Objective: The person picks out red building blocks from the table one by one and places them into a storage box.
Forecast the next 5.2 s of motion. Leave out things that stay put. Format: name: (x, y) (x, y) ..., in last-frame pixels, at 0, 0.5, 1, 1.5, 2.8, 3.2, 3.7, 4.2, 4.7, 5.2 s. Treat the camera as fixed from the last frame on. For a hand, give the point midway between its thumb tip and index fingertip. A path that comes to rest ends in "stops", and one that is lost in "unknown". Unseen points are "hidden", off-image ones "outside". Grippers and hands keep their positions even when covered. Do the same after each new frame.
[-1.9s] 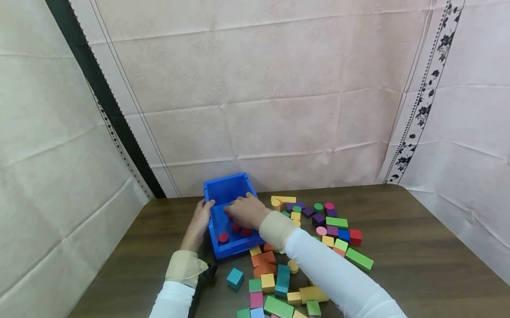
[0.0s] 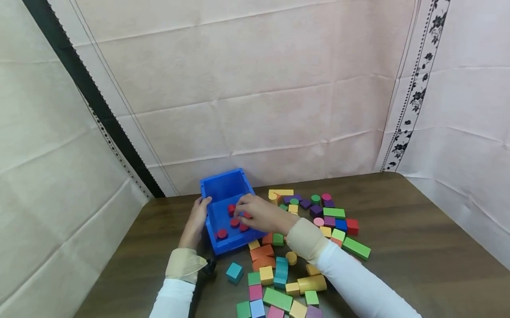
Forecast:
red cube block: (352, 227) (352, 227) (352, 227) (352, 227) (352, 227) (352, 227) (350, 218) (354, 215) (346, 210) (336, 205)
right hand: (234, 220) (243, 223) (255, 215) (261, 215) (321, 205) (348, 215) (349, 223) (356, 220) (346, 216) (333, 210)

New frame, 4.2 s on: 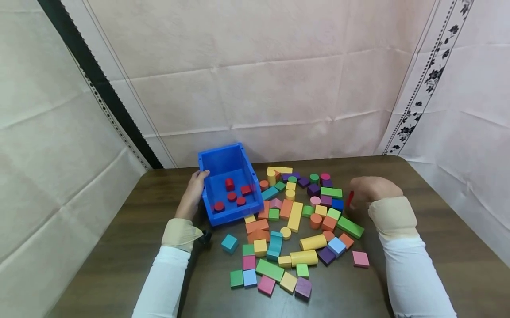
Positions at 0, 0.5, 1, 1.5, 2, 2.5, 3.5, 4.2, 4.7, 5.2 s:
red cube block: (351, 199) (342, 194) (333, 188) (325, 183) (316, 176) (304, 173) (278, 174) (255, 175) (244, 181) (236, 184)
right hand: (352, 205) (342, 200) (330, 193) (321, 188) (311, 181) (300, 176) (273, 177) (250, 177) (239, 182) (232, 186)

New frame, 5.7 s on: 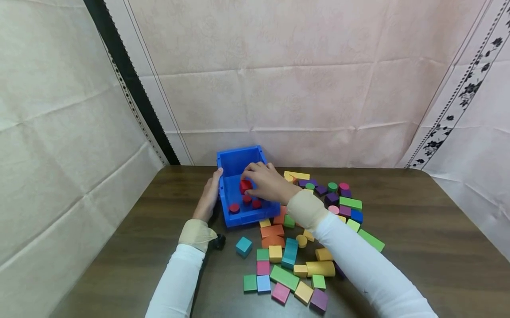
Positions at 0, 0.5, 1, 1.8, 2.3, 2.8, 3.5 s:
red cube block: (246, 186) (241, 187) (235, 193) (237, 196) (237, 196) (237, 196) hidden
left hand: (220, 171) (221, 171) (220, 173) (216, 165) (224, 167) (242, 177) unknown
right hand: (241, 188) (237, 188) (231, 190) (240, 186) (265, 187) (270, 187) unknown

